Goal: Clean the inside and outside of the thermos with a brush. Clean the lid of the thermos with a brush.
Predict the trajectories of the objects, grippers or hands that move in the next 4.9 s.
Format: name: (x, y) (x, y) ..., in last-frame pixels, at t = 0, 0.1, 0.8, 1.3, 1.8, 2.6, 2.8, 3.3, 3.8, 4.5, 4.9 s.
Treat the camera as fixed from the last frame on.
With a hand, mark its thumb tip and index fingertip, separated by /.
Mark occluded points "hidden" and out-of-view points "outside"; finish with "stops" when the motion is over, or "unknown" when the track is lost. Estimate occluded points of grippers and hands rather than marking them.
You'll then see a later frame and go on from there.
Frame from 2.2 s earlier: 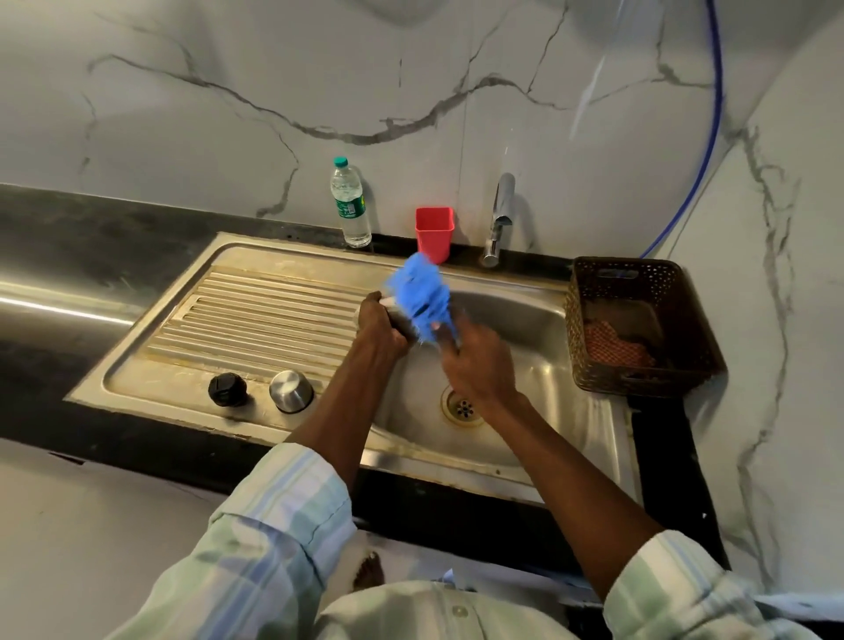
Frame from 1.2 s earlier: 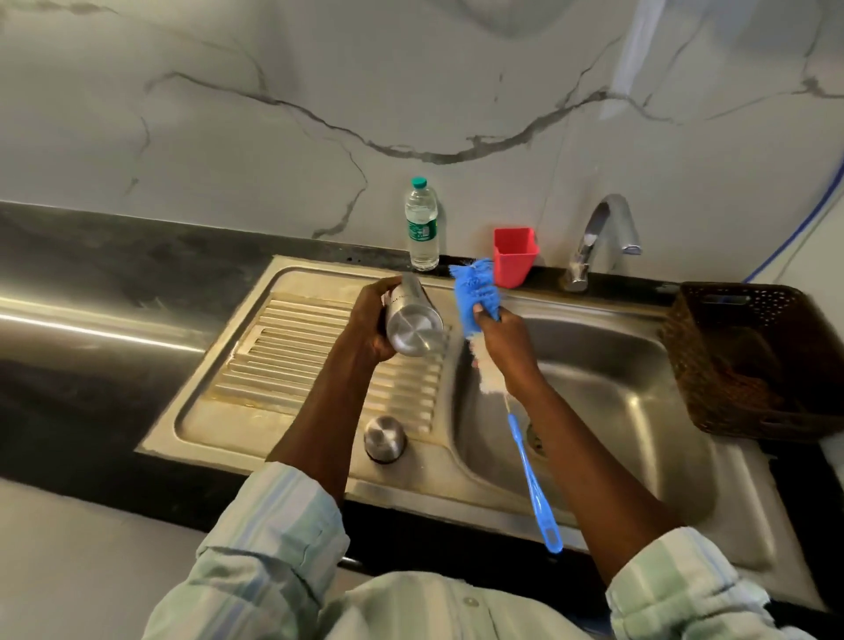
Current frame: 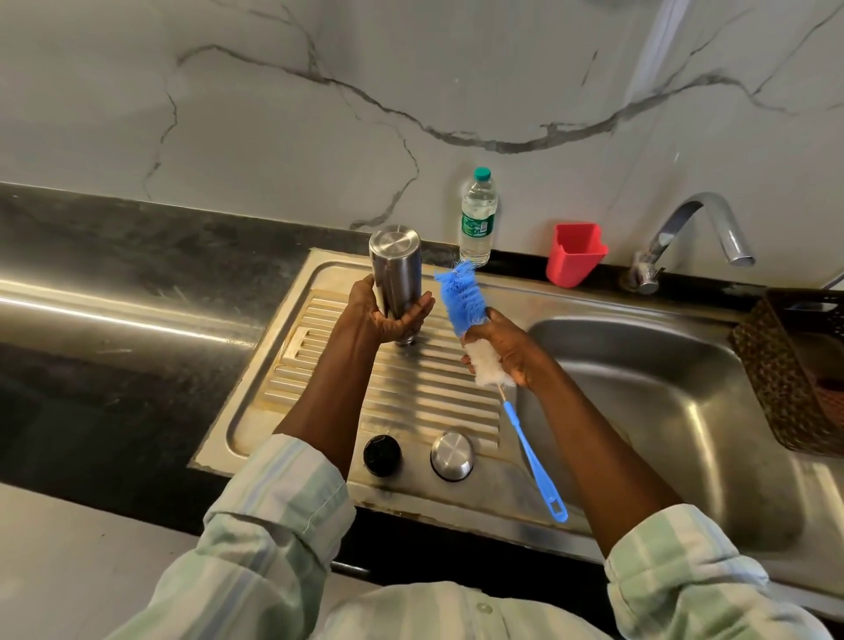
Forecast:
blue and white bottle brush: (489, 366) (491, 370) (528, 420) (606, 469) (692, 455) (655, 428) (670, 423) (701, 415) (698, 419) (706, 422) (706, 422)
steel thermos cup lid: (451, 455) (451, 455) (454, 461) (537, 462) (624, 424) (608, 390) (618, 397) (641, 390) (648, 398) (652, 379) (636, 380)
left hand: (387, 270)/(418, 301) (375, 276)/(412, 311) (480, 467)/(457, 408) (565, 464)/(542, 435) (635, 420)/(635, 411) (626, 390)/(608, 377) (645, 385)/(627, 375) (633, 363)/(652, 382) (656, 385)/(675, 390) (632, 377)/(654, 381) (633, 375)/(632, 367)
right hand: (459, 341)/(462, 319) (466, 352)/(469, 331) (505, 404)/(508, 390) (595, 477)/(581, 435) (682, 445)/(684, 405) (649, 404)/(637, 390) (666, 412)/(659, 383) (693, 402)/(684, 379) (698, 408)/(693, 380) stops

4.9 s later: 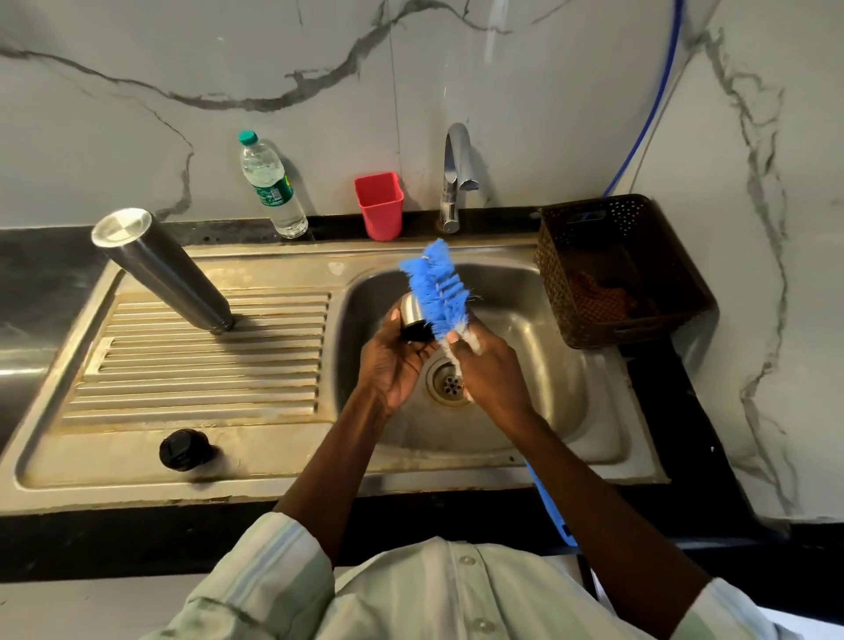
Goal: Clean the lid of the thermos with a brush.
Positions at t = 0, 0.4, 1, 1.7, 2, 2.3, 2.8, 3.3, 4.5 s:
steel thermos cup lid: (417, 318) (428, 326) (422, 331) (424, 324) (426, 329) (421, 342) (417, 323) (405, 338) (417, 344)
left hand: (403, 314)/(416, 306) (415, 319)/(425, 318) (424, 321)/(441, 327) (403, 315)/(428, 320) (412, 308)/(430, 314) (423, 325)/(440, 327) (404, 311)/(431, 317) (385, 313)/(421, 320) (397, 314)/(428, 326)
right hand: (451, 334)/(452, 308) (457, 342)/(453, 325) (452, 337)/(452, 316) (449, 337)/(444, 327) (455, 343)/(448, 331) (442, 332)/(442, 310) (445, 335)/(445, 315) (441, 345)/(441, 320) (442, 339)/(435, 325)

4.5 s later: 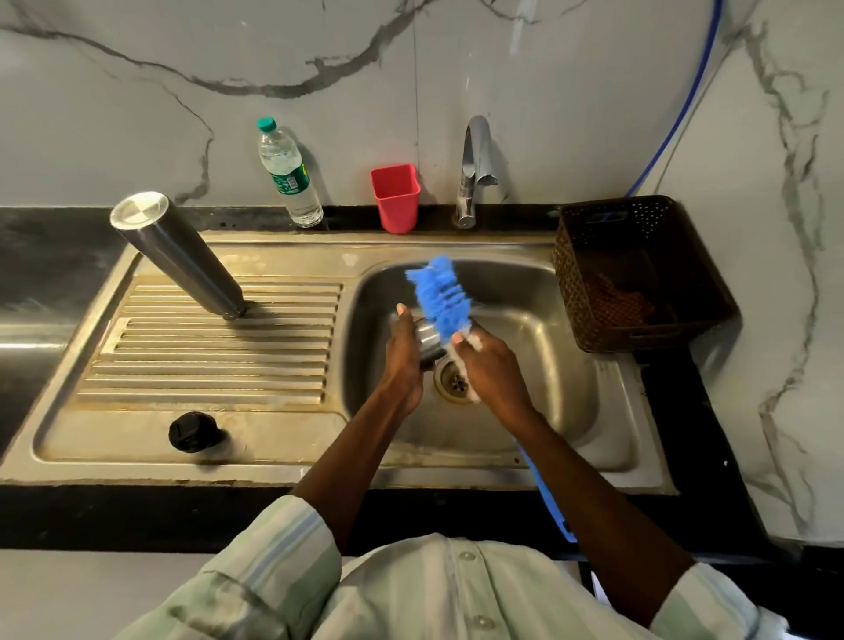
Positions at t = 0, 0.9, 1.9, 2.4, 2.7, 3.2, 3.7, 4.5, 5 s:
blue and white bottle brush: (466, 344) (459, 343) (465, 342) (468, 338) (470, 342) (468, 344) (461, 342) (446, 343) (467, 305)
steel thermos cup lid: (427, 339) (429, 347) (427, 338) (426, 329) (431, 321) (431, 318) (416, 312) (406, 272) (430, 292)
left hand: (408, 308)/(439, 322) (414, 316)/(438, 325) (409, 312)/(427, 319) (413, 312)/(429, 317) (412, 303)/(425, 316) (407, 306)/(426, 314) (409, 297)/(414, 301) (413, 283)/(419, 278) (440, 309)/(453, 312)
right hand: (452, 335)/(446, 321) (448, 332)/(442, 322) (453, 330)/(444, 323) (455, 328)/(451, 318) (460, 329)/(450, 323) (454, 326)/(444, 322) (448, 318)/(441, 316) (443, 310)/(424, 324) (459, 270)/(440, 290)

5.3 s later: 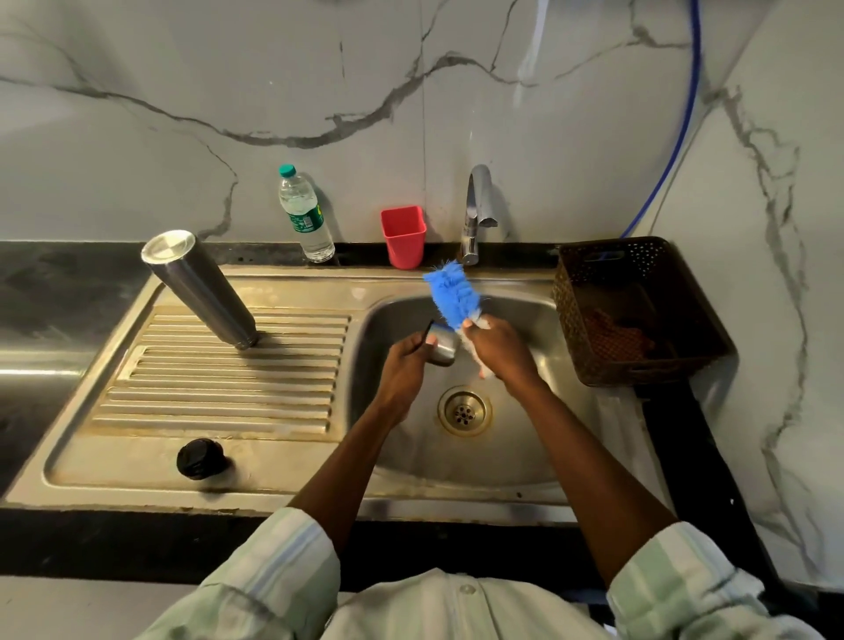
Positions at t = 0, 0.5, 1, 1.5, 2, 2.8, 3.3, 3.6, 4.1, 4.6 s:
blue and white bottle brush: (473, 331) (464, 366) (439, 371) (399, 377) (361, 378) (342, 356) (336, 354) (332, 345) (329, 353) (332, 357)
steel thermos cup lid: (440, 344) (422, 327) (405, 310) (348, 322) (314, 331) (294, 330) (288, 317) (304, 302) (310, 295) (312, 280)
left hand: (433, 341)/(449, 341) (407, 331)/(420, 326) (418, 330)/(420, 325) (368, 331)/(378, 342) (300, 330)/(310, 332) (290, 322)/(304, 321) (285, 300)/(292, 304) (304, 298)/(311, 297) (306, 285)/(311, 295) (302, 272)/(306, 287)
right hand: (462, 317)/(456, 321) (455, 333)/(443, 346) (427, 346)/(416, 356) (390, 351)/(376, 363) (351, 342)/(339, 358) (327, 335)/(326, 337) (325, 344)/(338, 325) (326, 342)/(338, 328) (314, 338)/(323, 336) (315, 329)/(307, 341)

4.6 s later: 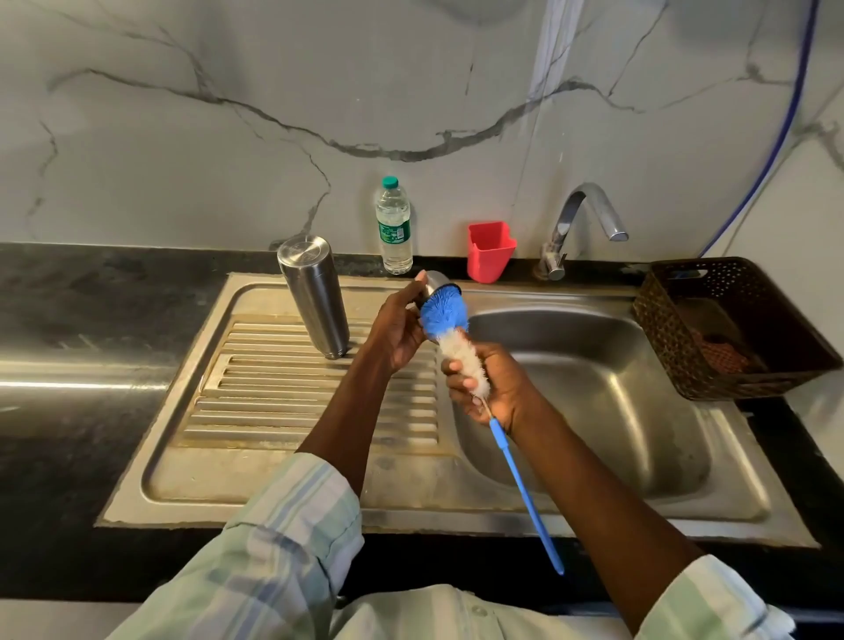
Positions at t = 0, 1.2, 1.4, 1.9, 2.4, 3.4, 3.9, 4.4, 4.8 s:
blue and white bottle brush: (467, 367) (466, 392) (482, 409) (462, 387) (438, 402) (455, 417) (489, 384) (474, 387) (491, 378)
steel thermos cup lid: (439, 289) (431, 318) (405, 305) (390, 351) (376, 367) (384, 361) stops
black thermos stopper: (308, 468) (308, 468) (308, 468) (308, 468) (308, 468) (370, 401) (438, 368) (428, 375) (447, 370)
left hand: (429, 282)/(435, 296) (436, 302)/(437, 313) (413, 290)/(407, 300) (407, 362)/(385, 340) (391, 369)/(372, 356) (385, 430)/(368, 397) (465, 389)/(441, 354) (457, 382)/(452, 362) (458, 387)/(450, 357)
right hand: (451, 338)/(439, 350) (452, 361)/(442, 375) (468, 376)/(458, 393) (446, 355)/(443, 364) (416, 374)/(416, 383) (438, 395)/(440, 406) (481, 373)/(482, 360) (464, 375)/(463, 371) (480, 363)/(474, 369)

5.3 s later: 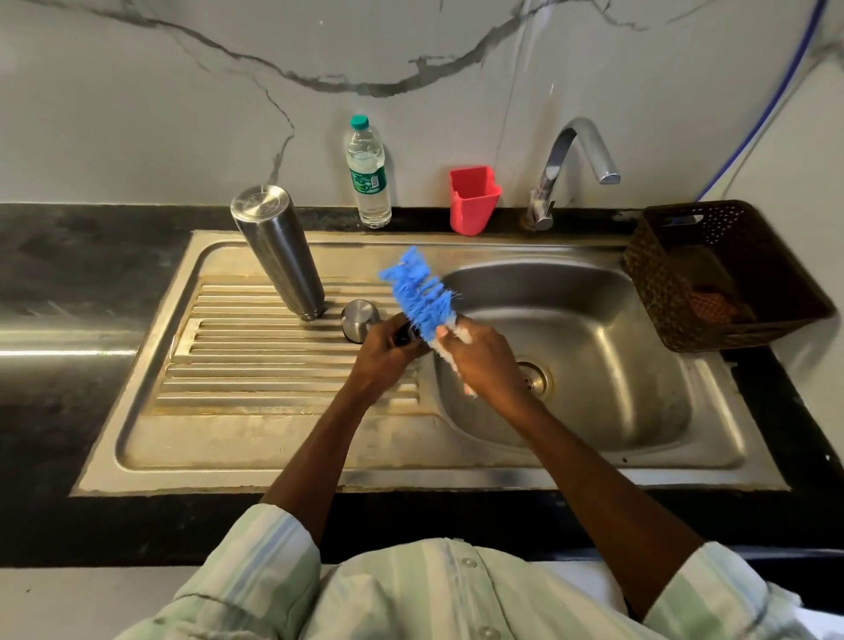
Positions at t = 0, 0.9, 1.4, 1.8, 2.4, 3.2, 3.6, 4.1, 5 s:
blue and white bottle brush: (452, 342) (451, 343) (461, 316) (452, 336) (473, 339) (463, 324) (441, 336) (445, 326) (463, 332)
black thermos stopper: (407, 333) (402, 327) (444, 342) (420, 331) (443, 327) (424, 302) (402, 314) (411, 315) (424, 307)
left hand: (429, 343)/(429, 321) (423, 339)/(423, 315) (438, 356)/(419, 318) (430, 339)/(414, 310) (437, 340)/(431, 333) (422, 304)/(429, 291) (416, 305)/(424, 292) (414, 305)/(426, 297) (408, 287)/(438, 300)
right hand: (442, 326)/(438, 332) (443, 333)/(446, 332) (450, 307)/(452, 317) (443, 318)/(445, 341) (467, 300)/(462, 311) (452, 298)/(447, 304) (432, 316)/(431, 323) (437, 308)/(437, 314) (455, 309)/(447, 317)

